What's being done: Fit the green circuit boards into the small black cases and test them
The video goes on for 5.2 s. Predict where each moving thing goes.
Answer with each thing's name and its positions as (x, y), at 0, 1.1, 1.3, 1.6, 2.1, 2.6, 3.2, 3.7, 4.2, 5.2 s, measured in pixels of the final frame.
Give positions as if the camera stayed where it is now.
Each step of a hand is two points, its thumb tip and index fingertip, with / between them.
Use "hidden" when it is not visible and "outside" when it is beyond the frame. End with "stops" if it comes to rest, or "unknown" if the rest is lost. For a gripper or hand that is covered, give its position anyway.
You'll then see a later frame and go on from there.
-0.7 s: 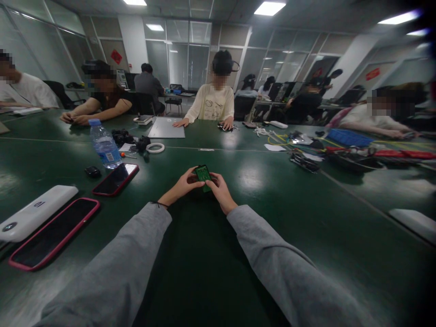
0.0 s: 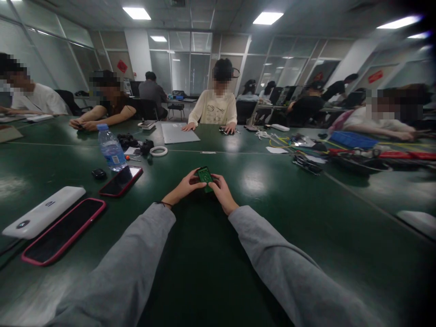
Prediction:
green circuit board: (205, 177) (205, 175) (203, 177) (203, 176) (204, 175) (202, 174) (198, 176) (209, 173) (203, 176) (189, 182)
small black case: (206, 179) (207, 176) (205, 178) (204, 177) (206, 177) (207, 175) (205, 177) (209, 174) (201, 182) (215, 175)
left hand: (205, 185)/(203, 168) (205, 181)/(201, 165) (203, 181)/(198, 165) (203, 181)/(196, 165) (203, 181)/(197, 165) (198, 172)/(203, 172) (194, 169)/(203, 171) (197, 172)/(201, 172) (191, 170)/(198, 173) (179, 168)/(194, 170)
right hand: (209, 182)/(211, 175) (207, 184)/(210, 173) (205, 186)/(209, 172) (205, 186)/(208, 173) (205, 186)/(209, 173) (208, 186)/(212, 168) (206, 188)/(210, 171) (210, 182)/(214, 173) (198, 192)/(203, 173) (218, 181)/(214, 170)

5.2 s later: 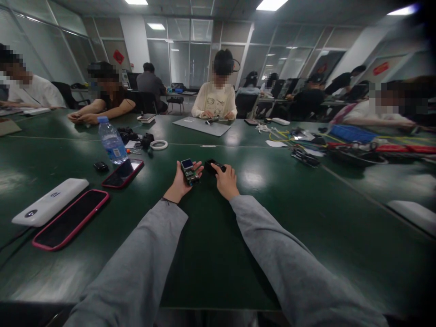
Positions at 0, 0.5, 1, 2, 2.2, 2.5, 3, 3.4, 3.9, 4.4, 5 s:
green circuit board: (190, 174) (191, 170) (196, 167) (194, 167) (189, 173) (187, 172) stops
small display module: (187, 163) (188, 161) (199, 158) (190, 161) (183, 163) stops
left hand: (180, 161)/(195, 163) (181, 158)/(195, 159) (195, 161)/(195, 158) (184, 157)/(198, 163) (177, 157)/(196, 161) (176, 158)/(196, 159) (178, 157)/(195, 159) stops
right hand: (218, 174)/(214, 164) (191, 178)/(197, 164) (199, 167)/(197, 167) (199, 175)/(199, 161) (191, 180)/(190, 163) (189, 179)/(191, 163) (195, 174)/(189, 169) (193, 175)/(188, 171) (185, 181)/(188, 173) (184, 181)/(189, 173) (191, 176)/(192, 172)

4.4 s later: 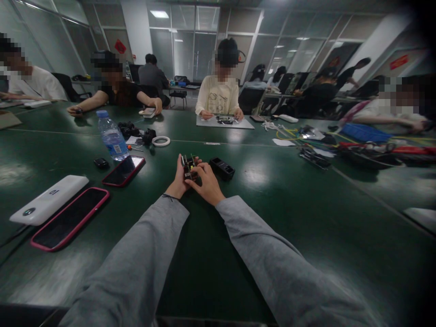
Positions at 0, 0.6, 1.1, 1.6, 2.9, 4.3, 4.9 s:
small display module: (184, 161) (184, 160) (185, 160) (187, 160) (187, 160) (195, 165) (197, 167)
right hand: (188, 181)/(192, 172) (195, 176)/(196, 171) (195, 175)/(194, 174) (195, 176)/(195, 176) (195, 176)/(195, 175) (203, 172)/(201, 166) (204, 172)/(202, 166)

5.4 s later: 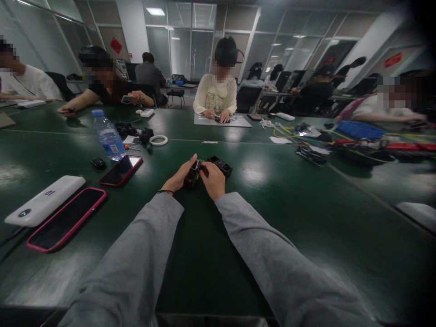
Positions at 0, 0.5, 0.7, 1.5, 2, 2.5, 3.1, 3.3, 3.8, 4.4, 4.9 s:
green circuit board: (193, 174) (194, 174) (193, 174) (194, 173) (193, 173) (194, 173) (199, 171) stops
left hand: (196, 156)/(202, 163) (195, 156)/(201, 166) (194, 156)/(202, 166) (193, 156)/(201, 165) (192, 155)/(200, 166) (192, 155)/(199, 165) (193, 155)/(201, 162) (196, 158)/(200, 160) (202, 167)/(202, 159) (202, 172)/(201, 159) (199, 165)/(197, 159)
right hand: (202, 170)/(200, 165) (202, 170)/(200, 165) (202, 171)/(200, 165) (201, 170)/(199, 165) (200, 169)/(198, 166) (202, 169)/(200, 165) (208, 167)/(207, 163) (209, 167)/(208, 162) (210, 168)/(208, 162) (211, 168)/(208, 163) (210, 162)/(208, 163)

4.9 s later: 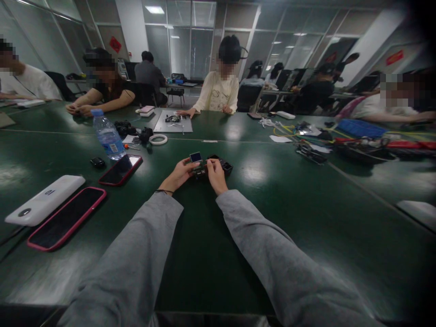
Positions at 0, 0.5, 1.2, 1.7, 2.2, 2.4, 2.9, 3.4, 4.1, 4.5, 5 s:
green circuit board: (201, 171) (197, 165) stops
small display module: (196, 157) (186, 154) stops
left hand: (198, 164)/(196, 158) (191, 157)/(193, 157) (189, 155)/(193, 157) (191, 156)/(194, 159) stops
right hand: (209, 161)/(207, 162) (191, 175)/(198, 162) (197, 167)/(201, 161) stops

